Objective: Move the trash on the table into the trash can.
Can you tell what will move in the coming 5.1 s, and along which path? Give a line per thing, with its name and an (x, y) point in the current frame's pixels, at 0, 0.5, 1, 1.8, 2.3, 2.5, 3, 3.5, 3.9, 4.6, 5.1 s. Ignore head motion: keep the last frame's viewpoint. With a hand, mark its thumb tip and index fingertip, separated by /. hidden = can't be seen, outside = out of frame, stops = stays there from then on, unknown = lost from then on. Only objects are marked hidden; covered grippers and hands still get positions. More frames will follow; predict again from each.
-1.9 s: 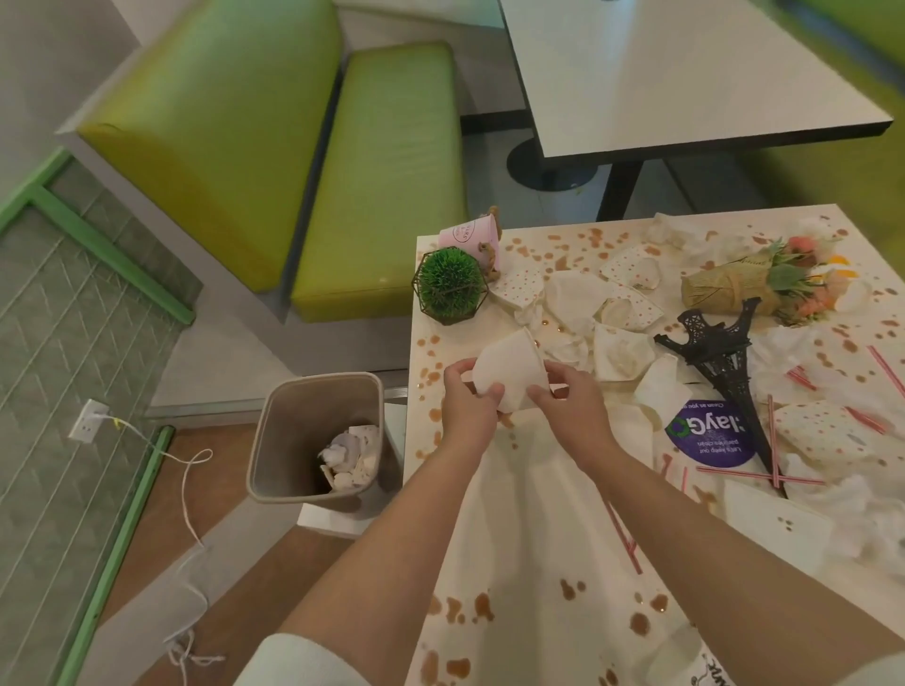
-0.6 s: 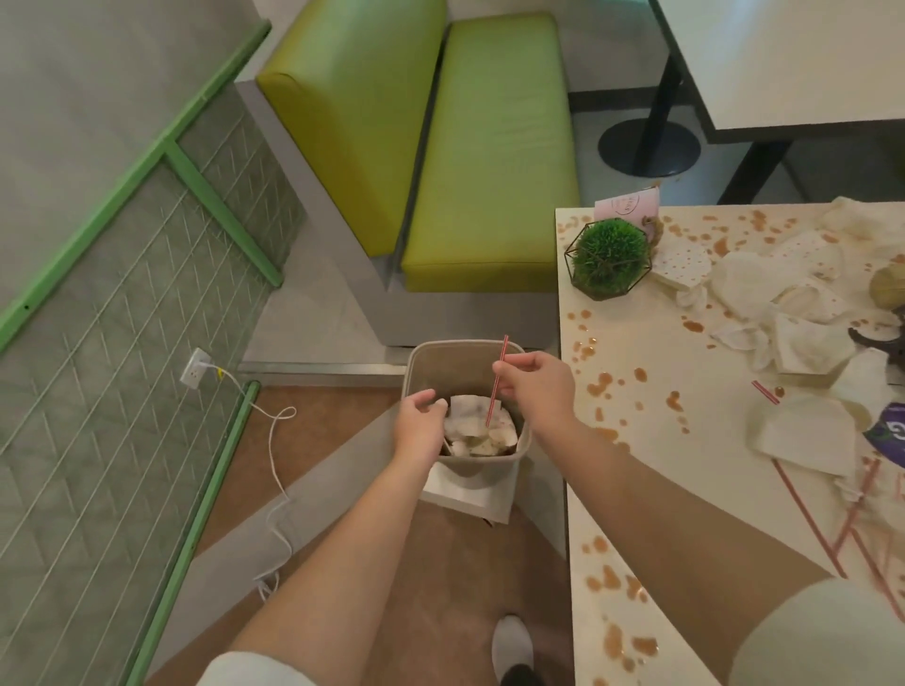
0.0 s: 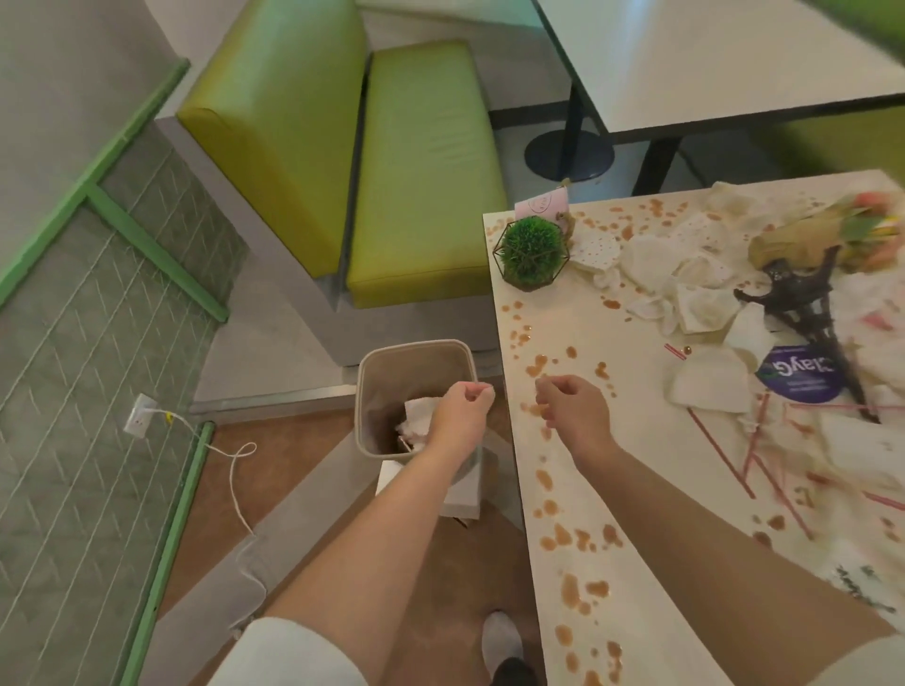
flattened white paper cup: (710, 382) (710, 382) (710, 382) (634, 356) (473, 380) (425, 384) (420, 411) stops
red straw: (721, 453) (721, 453) (721, 453) (721, 453) (721, 453) (721, 453) (721, 453) (721, 453) (721, 453) (715, 450) (714, 425)
red straw: (755, 436) (755, 436) (755, 436) (755, 436) (755, 436) (755, 436) (755, 436) (755, 436) (755, 436) (791, 415) (776, 414)
left hand: (486, 386)/(488, 388) (648, 389)/(642, 389) (709, 394)/(669, 380) (665, 378)/(605, 348) (496, 403)/(449, 373) (438, 403)/(392, 374) (501, 391)/(498, 390) (652, 421)/(645, 425) (702, 439)/(696, 442) (730, 449)/(691, 452) (706, 426)/(711, 448)
right hand: (545, 380)/(540, 387) (700, 396)/(699, 405) (765, 383)/(760, 387) (697, 360)/(693, 368) (590, 390)/(574, 391) (562, 397)/(546, 394) (579, 406)/(573, 406) (729, 438)/(726, 452) (764, 445)/(771, 464) (797, 450)/(791, 454) (784, 437)/(783, 443)

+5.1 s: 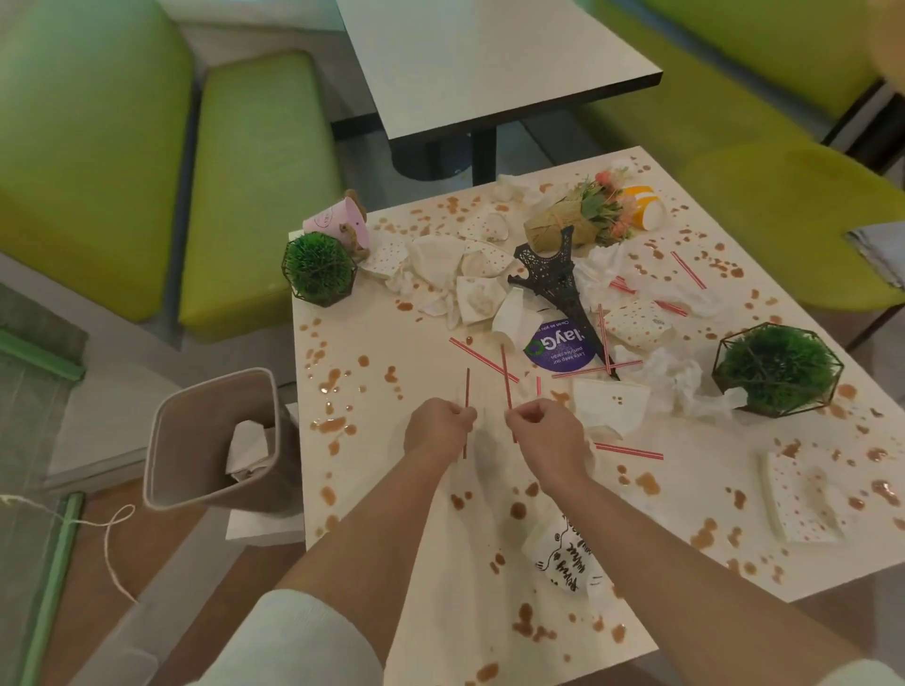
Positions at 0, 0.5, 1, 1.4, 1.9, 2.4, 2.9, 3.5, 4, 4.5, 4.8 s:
red straw: (467, 410) (297, 380) (195, 445) hidden hidden hidden hidden hidden hidden hidden hidden
red straw: (508, 390) (365, 392) (234, 397) (209, 421) hidden hidden hidden hidden hidden hidden hidden
red striped straw: (539, 388) (539, 388) (539, 388) (539, 388) (539, 388) (539, 388) (539, 388) (539, 388) (539, 388) (538, 417) (496, 410)
crumpled stained tissue: hidden (570, 422) (570, 422) (570, 422) (570, 422) hidden hidden (564, 388) (504, 397) (450, 394) (409, 384)
left hand: (465, 411)/(467, 431) (292, 409)/(308, 394) (182, 434)/(190, 442) (178, 434)/(190, 428) (290, 420)/(299, 427) (439, 424)/(441, 431) (495, 429)/(496, 434) (574, 418)/(554, 409) (503, 401)/(502, 405) (478, 389)/(461, 407) (418, 388)/(427, 399)
right hand: (513, 410)/(513, 416) (368, 417)/(367, 407) (234, 426)/(237, 416) (211, 428)/(220, 419) (316, 418)/(317, 424) (493, 423)/(486, 426) (566, 422)/(572, 412) (583, 382)/(585, 381) (545, 409)/(540, 402) (534, 416)/(551, 432) (496, 411)/(501, 418)

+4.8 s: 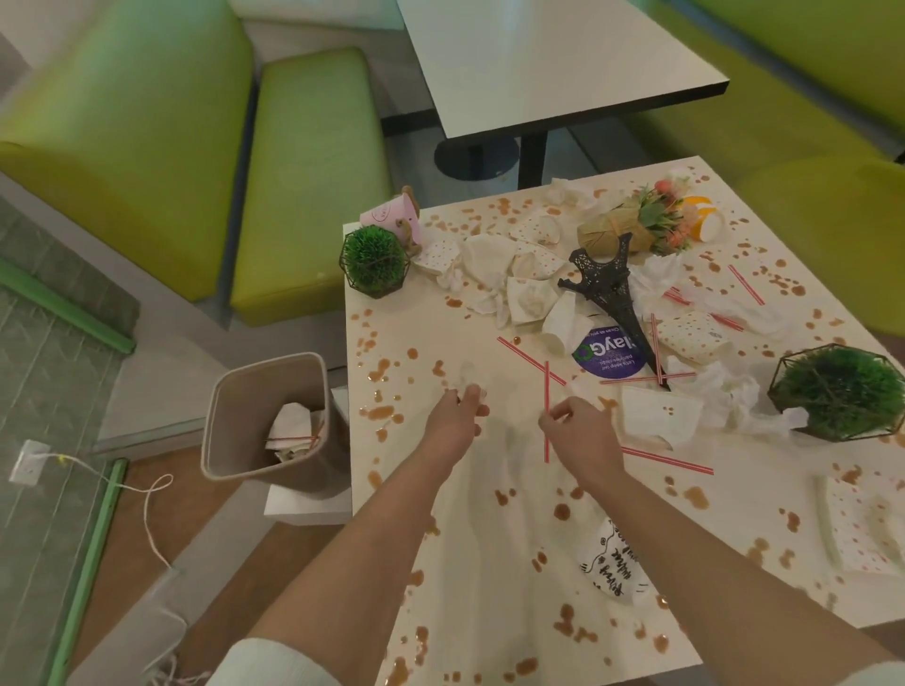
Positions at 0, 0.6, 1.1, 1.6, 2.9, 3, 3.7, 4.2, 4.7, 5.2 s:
red striped straw: (547, 410) (331, 409) (261, 400) (240, 444) hidden hidden hidden hidden hidden hidden
crumpled stained tissue: (457, 379) (261, 392) hidden hidden hidden hidden hidden hidden hidden hidden
crushed paper cup with black lettering: (615, 563) (615, 563) (615, 563) (615, 563) (602, 528) (588, 513) (375, 414) (292, 400) (291, 435) (291, 435)
left hand: (473, 383)/(478, 395) (287, 400)/(274, 401) (237, 422)/(239, 419) (318, 403)/(322, 406) (594, 521)/(578, 517) (574, 505)/(564, 507) (333, 422)/(338, 417) (228, 421)/(230, 418) (316, 416)/(324, 421) (500, 455)/(502, 462)
right hand: (547, 411)/(551, 419) (333, 412)/(341, 409) (266, 403)/(266, 399) (357, 397)/(356, 404) (629, 531)/(641, 515) (611, 516)/(627, 502) (348, 429)/(385, 408) (250, 409)/(298, 381) (355, 405)/(357, 410) (549, 457)/(545, 474)

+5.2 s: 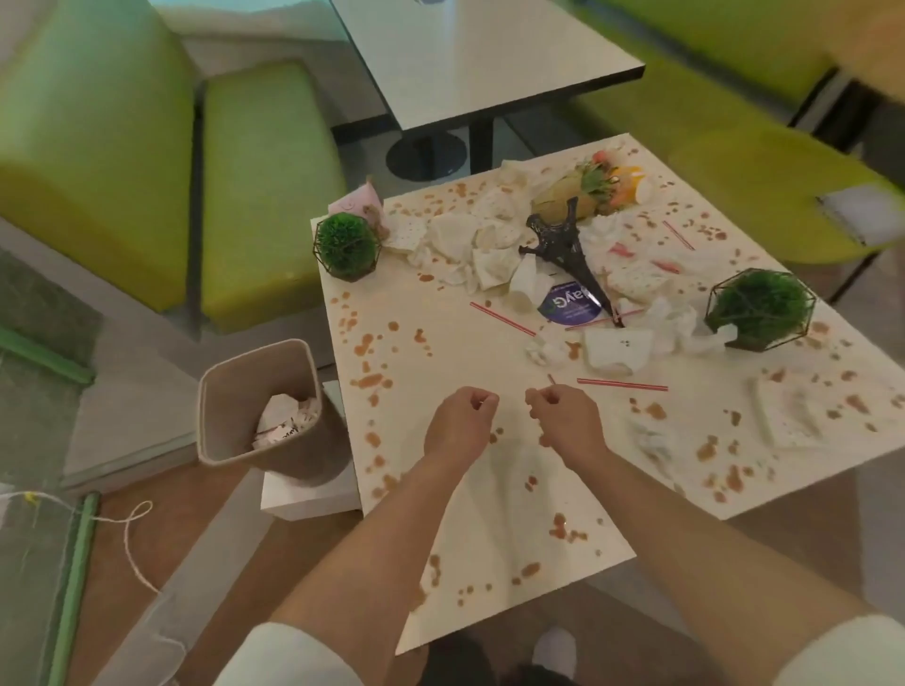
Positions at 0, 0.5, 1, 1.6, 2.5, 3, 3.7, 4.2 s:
red straw: (552, 380) (552, 380) (565, 404) (553, 389) (559, 396) (379, 382) hidden hidden
crumpled white tissue: (655, 444) (655, 444) (655, 444) (655, 444) (632, 422) (430, 393) (278, 370) hidden
left hand: (490, 392)/(493, 401) (540, 418)/(540, 424) (541, 417)/(542, 421) (567, 403)/(563, 407) (564, 419)/(563, 393) (387, 394)/(379, 377) (249, 396)/(250, 395) (272, 373)/(279, 381)
right hand: (533, 388)/(531, 405) (594, 443)/(603, 454) (585, 440)/(594, 452) (567, 430)/(577, 441) (627, 432)/(618, 417) (429, 392)/(428, 384) (281, 367)/(283, 362) (300, 369)/(298, 363)

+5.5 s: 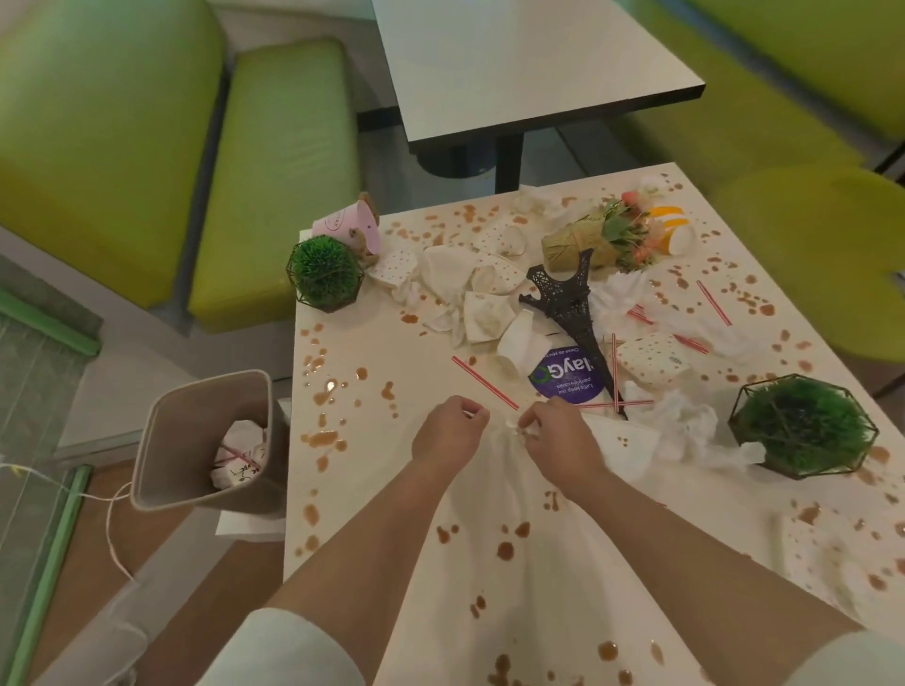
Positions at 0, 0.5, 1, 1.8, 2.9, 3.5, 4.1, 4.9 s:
red striped straw: (485, 382) (482, 381) (463, 384) (269, 400) (238, 454) (238, 454) (238, 454) hidden
red striped straw: (604, 489) (604, 489) (604, 489) (604, 489) (604, 489) (604, 489) (604, 489) (589, 470)
small crumpled white tissue: (523, 423) (546, 377) (529, 371) (298, 405) hidden hidden hidden hidden
crushed white paper cup with a few brown spots: (625, 448) (625, 448) (625, 448) (625, 448) (625, 448) (625, 448) (609, 435) (609, 410)
left hand: (483, 406)/(477, 410) (507, 386)/(484, 410) (473, 396)/(460, 412) (247, 434)/(254, 441) (276, 422)/(281, 428) (487, 442)/(485, 444) (582, 479)/(572, 465) (560, 459)/(559, 450)
right hand: (530, 434)/(522, 422) (547, 387)/(542, 377) (527, 377)/(523, 365) (289, 410)/(294, 401) (302, 418)/(305, 420) (535, 445)/(533, 448) (616, 470)/(618, 453) (614, 445)/(623, 436)

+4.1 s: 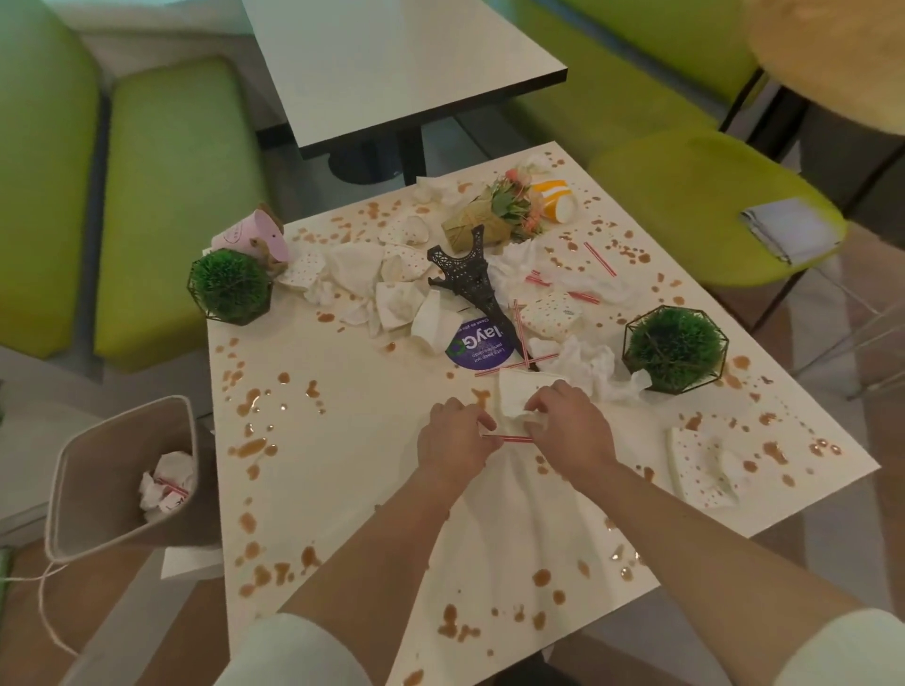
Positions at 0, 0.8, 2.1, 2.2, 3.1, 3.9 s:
red striped straw: (515, 438) (509, 424) (95, 506) (92, 511) hidden hidden
crushed white paper cup with a few brown spots: (526, 392) (521, 369) (175, 446) (159, 445) (170, 480) (170, 480)
left hand: (501, 433)/(492, 423) (481, 420)/(479, 413) (103, 498)/(103, 494) (80, 503)/(88, 495) (254, 395)/(262, 404) (445, 334)/(412, 336)
right hand: (529, 419)/(530, 403) (520, 395)/(527, 386) (122, 482)/(127, 462) (107, 481)/(110, 462) (302, 378)/(305, 386) (471, 344)/(458, 336)

